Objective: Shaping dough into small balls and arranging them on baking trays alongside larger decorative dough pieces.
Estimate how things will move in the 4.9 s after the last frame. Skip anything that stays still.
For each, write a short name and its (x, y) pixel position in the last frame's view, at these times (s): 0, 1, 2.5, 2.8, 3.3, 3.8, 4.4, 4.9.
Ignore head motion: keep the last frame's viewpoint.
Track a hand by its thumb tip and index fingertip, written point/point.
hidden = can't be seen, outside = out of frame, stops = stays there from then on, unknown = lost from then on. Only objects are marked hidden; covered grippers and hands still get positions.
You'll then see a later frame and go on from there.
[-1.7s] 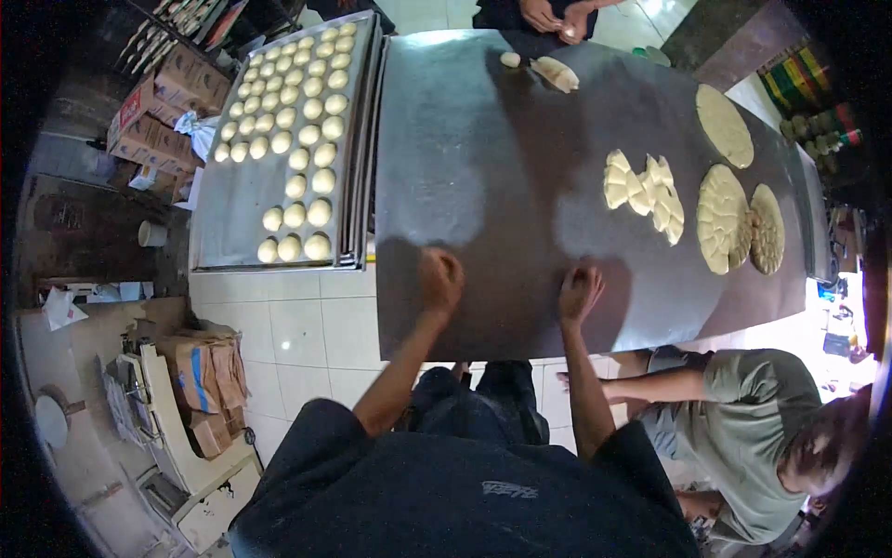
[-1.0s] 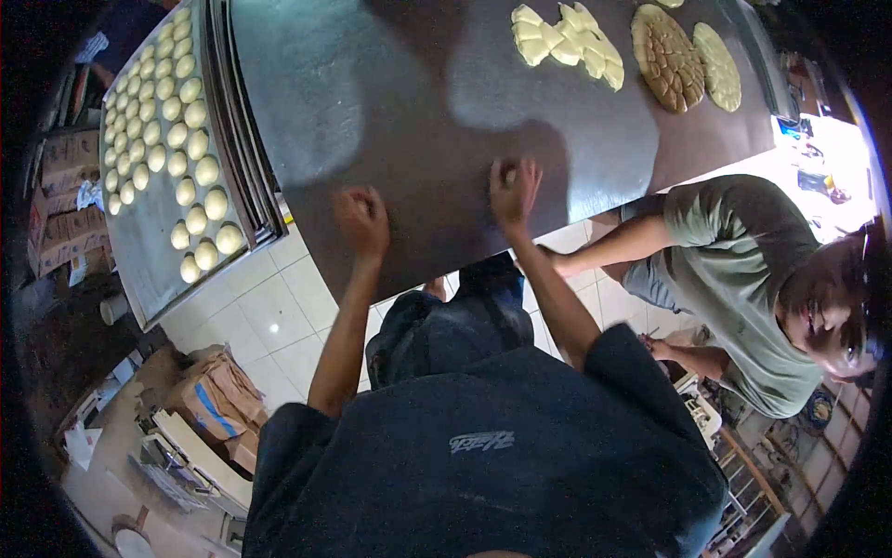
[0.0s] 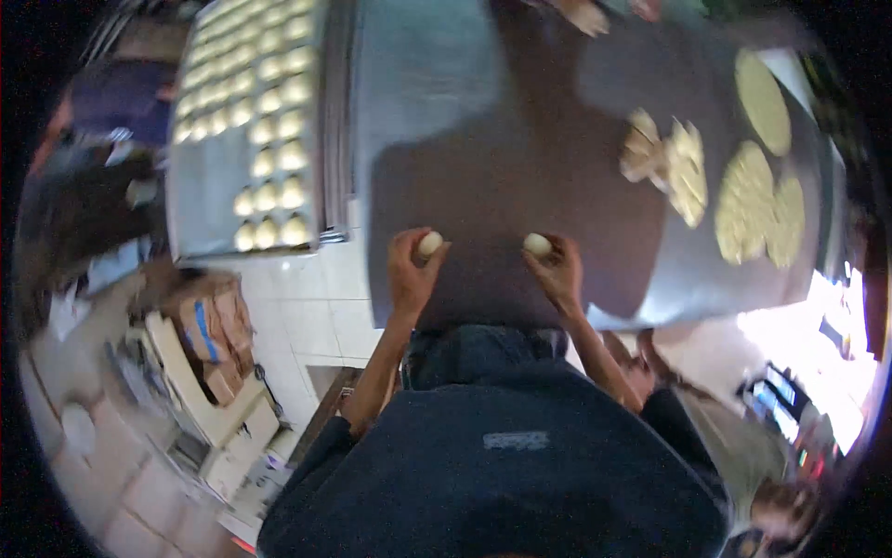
small dough ball: (429, 244) (241, 170) stops
small dough ball: (537, 244) (239, 141) stops
small dough ball: hidden hidden (575, 178) (475, 252) (440, 257) (292, 238) (422, 211) (403, 253)
small dough ball: hidden hidden hidden hidden hidden hidden (467, 204) (552, 279)
small dough ball: hidden hidden hidden hidden hidden (563, 194) (520, 133) (520, 133)
small dough ball: hidden hidden (579, 266) (575, 276) (560, 173) stops
left hand: (442, 247)/(422, 230) (244, 191)/(230, 181) (569, 187)/(552, 179) (475, 259)/(466, 245) (460, 256)/(456, 250) (310, 230)/(287, 205) (407, 210)/(387, 180) (396, 249)/(384, 240)
right hand: (527, 255)/(544, 235) (252, 154)/(249, 126) (572, 270)/(586, 262) (568, 270)/(578, 260) (532, 223)/(520, 192) (581, 188)/(578, 178) (502, 202)/(461, 169) (540, 273)/(550, 262)

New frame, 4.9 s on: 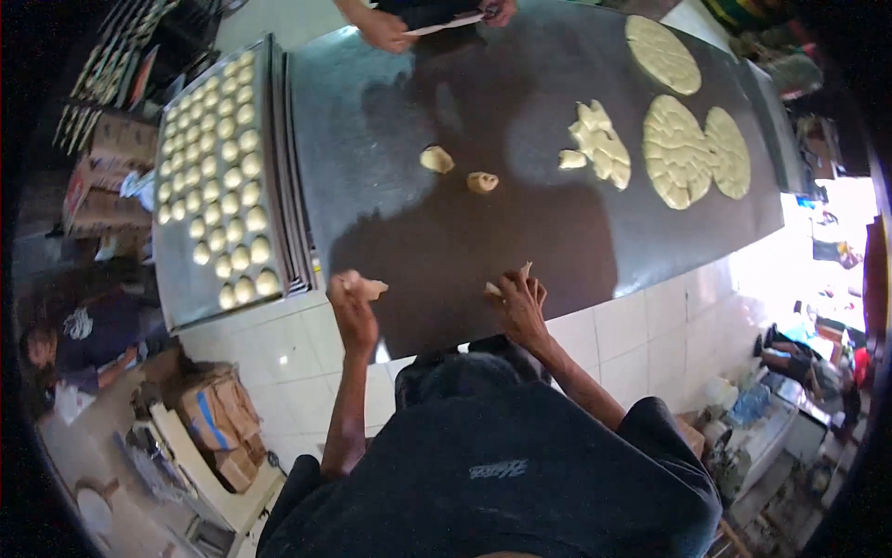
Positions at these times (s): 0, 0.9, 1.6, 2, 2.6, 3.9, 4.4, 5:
small dough ball: (362, 287) (347, 271) (357, 276) (359, 265) (434, 276) (230, 304) (212, 311) (209, 309)
small dough ball: (510, 285) (561, 255) (559, 271) (556, 263) (490, 265) (204, 285) stops
small dough ball: (482, 181) (482, 181) (482, 181) (482, 181) (482, 181) (482, 181) (482, 181) (507, 223)
left hand: (354, 284)/(345, 280) (375, 263)/(364, 268) (378, 262)/(366, 266) (384, 259)/(370, 260) (438, 286)/(412, 262) (244, 304)/(214, 298) (221, 307)/(200, 308) (450, 159)/(437, 162)
right hand: (497, 282)/(504, 269) (534, 249)/(540, 240) (537, 248)/(544, 247) (533, 252)/(540, 251) (487, 278)/(507, 246) (212, 291)/(204, 274) (441, 224)/(462, 214) (502, 234)/(505, 229)

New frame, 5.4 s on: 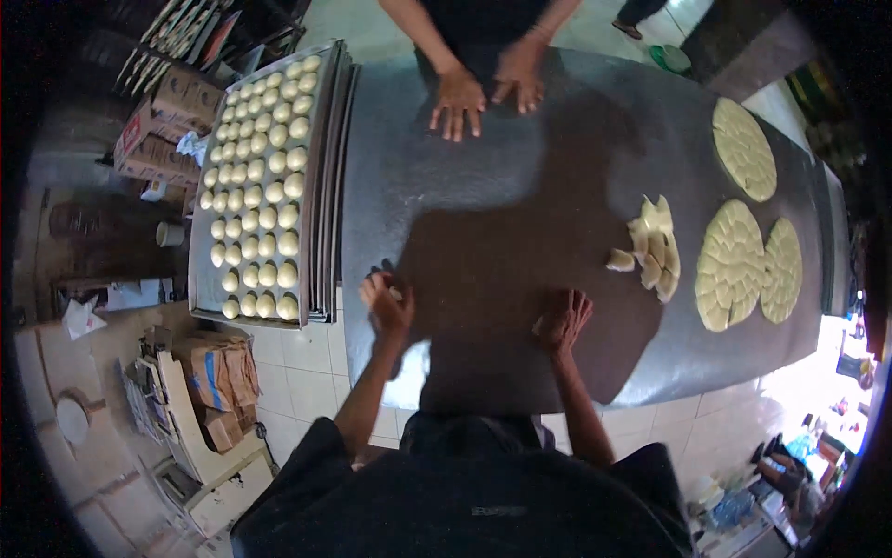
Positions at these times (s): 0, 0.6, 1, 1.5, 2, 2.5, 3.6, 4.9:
small dough ball: (390, 293) (409, 345) (397, 345) (387, 309) (423, 341) (325, 329) (227, 305) (215, 305)
small dough ball: (549, 321) (540, 357) (545, 357) (571, 329) (508, 338) (452, 315) (216, 283) (216, 283)
left hand: (412, 294)/(397, 292) (422, 310)/(412, 308) (409, 311)/(401, 311) (410, 308)/(397, 308) (432, 358)/(402, 339) (344, 334)/(315, 318) (234, 305)/(219, 289) (422, 341)/(415, 331)
right hand: (538, 323)/(548, 308) (547, 318)/(557, 311) (550, 324)/(564, 315) (547, 321)/(555, 319) (508, 356)/(526, 332) (450, 323)/(466, 304) (281, 288)/(285, 268) (647, 272)/(666, 272)

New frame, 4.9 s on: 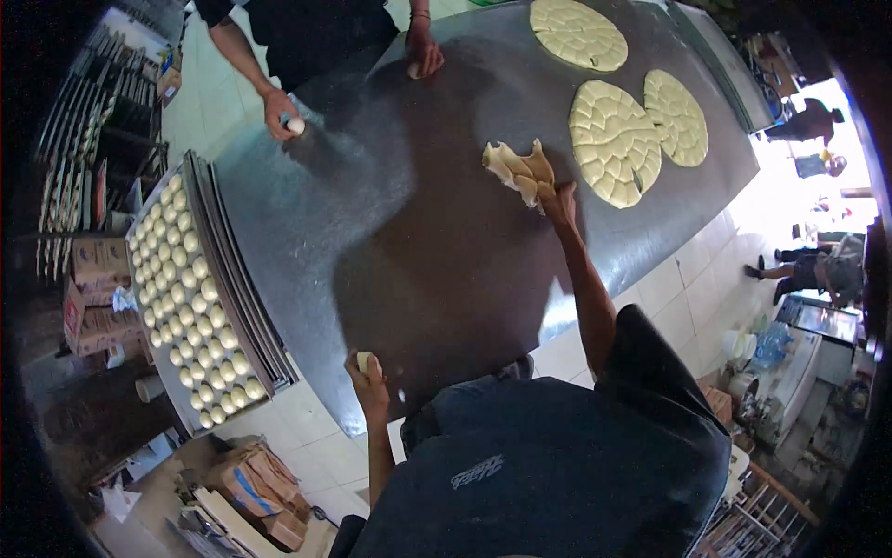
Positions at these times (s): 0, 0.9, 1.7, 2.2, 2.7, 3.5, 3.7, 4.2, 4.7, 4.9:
small dough ball: (365, 363) (365, 364) (356, 357) (331, 353) (354, 360) (311, 377) (220, 407) (202, 418) hidden hidden
small dough ball: (546, 195) (446, 323) (456, 320) (496, 312) (448, 324) (402, 320) (318, 327) (186, 393) stops
left hand: (368, 359)/(362, 354) (367, 345)/(359, 351) (347, 335)/(338, 337) (347, 340)/(337, 343) (372, 369)/(346, 361) (316, 376)/(299, 370) (225, 402)/(214, 404) (207, 413)/(195, 422) (197, 400)/(183, 401) (197, 391)/(183, 389)
right hand: (538, 192)/(559, 182) (439, 314)/(440, 303) (446, 302)/(446, 297) (468, 297)/(476, 294) (443, 347)/(455, 319) (389, 331)/(398, 306) (309, 341)/(317, 314) (193, 403)/(180, 391) (221, 355)/(216, 339) (311, 314)/(316, 305)

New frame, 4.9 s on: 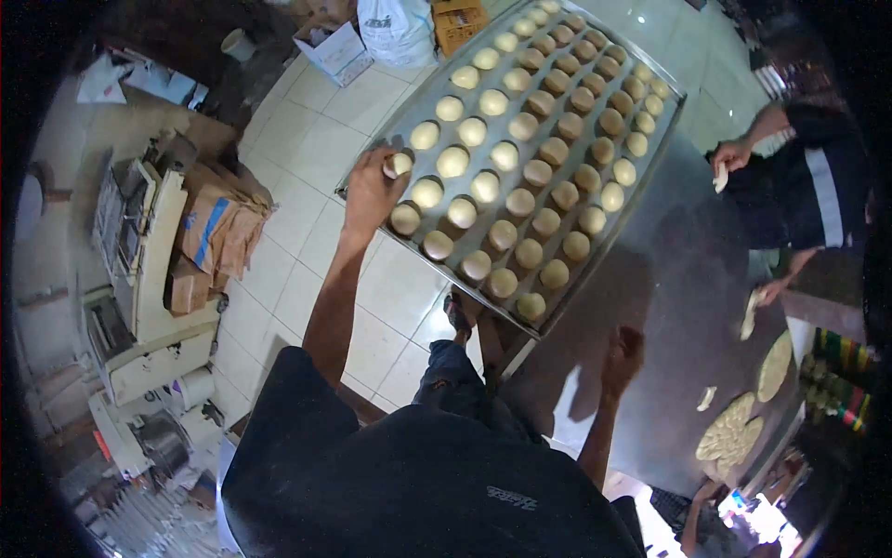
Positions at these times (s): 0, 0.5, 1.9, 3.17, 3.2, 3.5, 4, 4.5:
small dough ball: (397, 165) hidden (458, 151) stops
small dough ball: hidden hidden (585, 374) (612, 372) (608, 357) (605, 381) (610, 378) (629, 394)
small dough ball: (707, 399) (707, 399) (619, 408) (667, 427) (675, 426) (658, 424) (671, 429) (661, 420)
left hand: (408, 174)/(395, 147) (486, 207)/(479, 186) (589, 377)/(577, 361) (624, 360)/(615, 355) (617, 348)/(608, 345) (610, 367)/(605, 362) (621, 371)/(617, 369) (621, 406)/(622, 386)
right hand: (614, 331)/(621, 331) (664, 405)/(667, 409) (634, 406)/(635, 397) (676, 405)/(683, 404) (679, 405)/(686, 404) (673, 409)/(675, 412) (667, 416)/(672, 417) (646, 425)/(667, 421)

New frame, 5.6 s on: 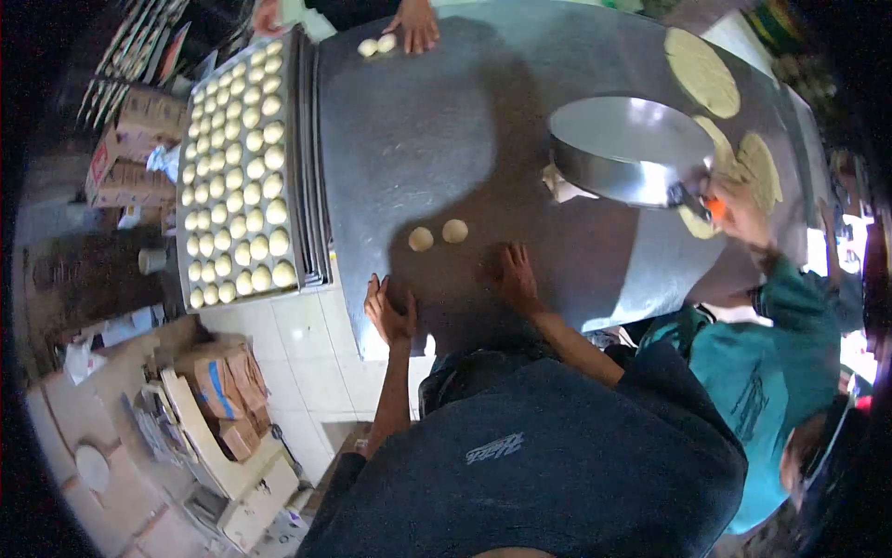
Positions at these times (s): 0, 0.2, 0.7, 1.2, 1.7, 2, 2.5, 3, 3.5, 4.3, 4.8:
small dough ball: hidden hidden hidden hidden (510, 339) (438, 345) (346, 319) (369, 335) (344, 320) (347, 309) (380, 323)
small dough ball: hidden hidden hidden hidden (529, 342) (449, 353) (473, 324) (477, 316) (502, 294) (491, 291) (442, 308)
left hand: (410, 293)/(384, 279) (408, 289)/(384, 275) (407, 285)/(390, 273) (399, 297)/(388, 285) (398, 345)/(393, 335) (441, 347)/(445, 335) (351, 327)/(348, 320) (374, 316)/(364, 315) (364, 320)/(357, 320) (362, 310)/(355, 311) (388, 333)/(365, 323)
right hand: (484, 269)/(498, 248) (486, 260)/(498, 244) (545, 160)/(579, 166) (582, 169)/(599, 176) (520, 335)/(526, 328) (441, 359)/(451, 353) (465, 325)/(471, 317) (466, 304)/(469, 290) (476, 287)/(485, 285) (478, 290)/(483, 293) (442, 323)/(453, 301)

